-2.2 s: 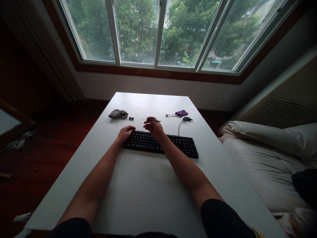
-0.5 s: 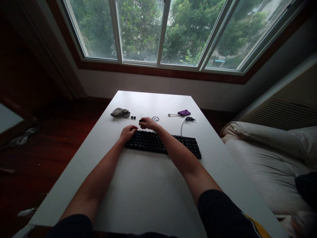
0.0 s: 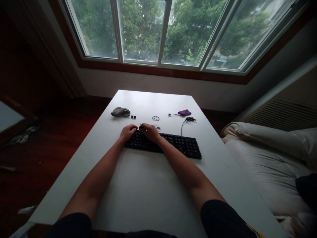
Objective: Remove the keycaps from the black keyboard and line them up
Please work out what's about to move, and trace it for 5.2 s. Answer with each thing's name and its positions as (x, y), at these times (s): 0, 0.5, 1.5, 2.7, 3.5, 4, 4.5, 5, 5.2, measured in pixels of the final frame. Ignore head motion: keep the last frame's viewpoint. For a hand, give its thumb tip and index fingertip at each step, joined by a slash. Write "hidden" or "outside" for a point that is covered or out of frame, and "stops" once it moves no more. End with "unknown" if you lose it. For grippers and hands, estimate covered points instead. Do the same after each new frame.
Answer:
wire keycap puller: (142, 126) (148, 123) (148, 125) (149, 123) (151, 122) stops
black keycap: hidden (143, 126) (142, 129) (144, 129) (138, 119) stops
left hand: (135, 129)/(138, 129) (136, 129)/(139, 129) (141, 130)/(143, 124) (142, 132)/(146, 130) (138, 121)/(139, 119) (140, 118)/(141, 116) stops
right hand: (140, 129)/(140, 129) (147, 122)/(147, 123) (146, 124)/(147, 125) (148, 123)/(149, 125) (150, 123)/(150, 125) stops

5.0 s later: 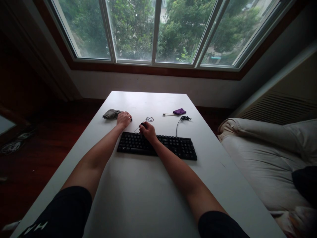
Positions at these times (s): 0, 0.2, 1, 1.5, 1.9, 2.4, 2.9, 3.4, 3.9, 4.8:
left hand: (131, 118)/(132, 118) (131, 119)/(132, 118) (129, 120)/(130, 119) (132, 132)/(134, 132) (132, 133)/(134, 133) (132, 135)/(135, 132) (135, 133)/(135, 131) (135, 133)/(136, 131) (135, 133)/(137, 125) (134, 134)/(137, 132)
right hand: (140, 125)/(141, 127) (140, 125)/(141, 127) (141, 125)/(142, 125) (139, 126)/(139, 126) (135, 129)/(134, 129) (140, 124)/(139, 125) (138, 126)/(137, 126) (138, 126)/(138, 127) stops

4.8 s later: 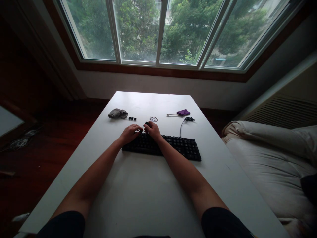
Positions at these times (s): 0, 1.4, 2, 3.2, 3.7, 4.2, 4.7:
black keycap: (141, 131) (139, 132) (138, 131) (135, 130) (135, 130) (134, 128) (140, 117)
left hand: (140, 133)/(143, 131) (141, 133)/(142, 132) (140, 134)/(142, 132) (136, 132)/(139, 130) (135, 132)/(140, 130) (135, 129)/(139, 126) (139, 118)/(142, 117)
right hand: (144, 125)/(146, 127) (144, 127)/(144, 127) (149, 123)/(150, 125) stops

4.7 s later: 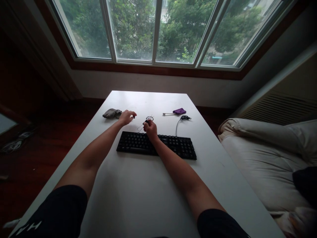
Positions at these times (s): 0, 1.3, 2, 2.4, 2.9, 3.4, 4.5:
wire keycap puller: (145, 122) (145, 121) (147, 121) (147, 121) (146, 120) (152, 119) (178, 136)
black keyboard: (157, 145) (157, 145) (157, 145) (157, 145) (157, 145) (157, 145) (154, 163)
crumpled grey cloth: (112, 114) (112, 114) (112, 114) (112, 113) (105, 114) (101, 117) (101, 117)
bundled black keyboard cable: (185, 118) (185, 118) (185, 118) (185, 118) (185, 118) (185, 118) (183, 128)
left hand: (133, 118)/(137, 116) (134, 119)/(137, 118) (134, 119)/(136, 118) (121, 120)/(123, 117) (117, 120)/(115, 117) (119, 125)/(121, 124) (124, 139)/(130, 137)
right hand: (145, 122)/(145, 124) (145, 122)/(145, 124) (145, 123)/(147, 123) (145, 122)/(147, 122) (145, 122)/(148, 122) (150, 120)/(152, 121) (177, 138)/(178, 139)

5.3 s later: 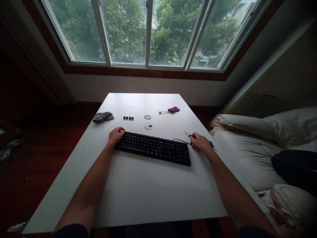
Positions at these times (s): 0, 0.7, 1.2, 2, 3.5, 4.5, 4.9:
wire keycap puller: (191, 136) (186, 134) (171, 124) (144, 120) (141, 128) (140, 127) (138, 126)
black keyboard: (153, 147) (154, 140) stops
bundled black keyboard cable: (211, 144) (191, 150) stops
left hand: (123, 131)/(125, 131) (124, 131)/(127, 131) (128, 130)/(132, 128) (122, 124)/(125, 124) (136, 132)/(137, 132) stops
right hand: (191, 137)/(192, 139) (187, 134)/(187, 136) (171, 125)/(171, 123) (143, 118)/(142, 121) (141, 127)/(140, 129) (140, 124)/(139, 126) (136, 124)/(136, 127)

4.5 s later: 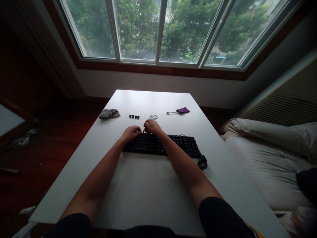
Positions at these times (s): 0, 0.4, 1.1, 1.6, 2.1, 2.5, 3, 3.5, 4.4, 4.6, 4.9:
wire keycap puller: (145, 128) (143, 127) (143, 128) (150, 125) stops
black keycap: hidden hidden hidden (145, 128) (141, 126) (141, 126) (140, 125) (139, 124) (144, 115) stops
left hand: (141, 132)/(141, 133) (141, 132)/(140, 133) (140, 132)/(141, 132) (141, 132)/(141, 133) (141, 125)/(143, 124) (142, 126)/(142, 125) (141, 126)/(142, 123) (140, 125)/(140, 122) (144, 115)/(146, 115) stops
right hand: (145, 124)/(144, 127) (141, 125)/(141, 128) (141, 127)/(142, 128) (149, 124)/(147, 124) (148, 123)/(148, 124) (147, 123)/(147, 125) (151, 121)/(150, 123) stops

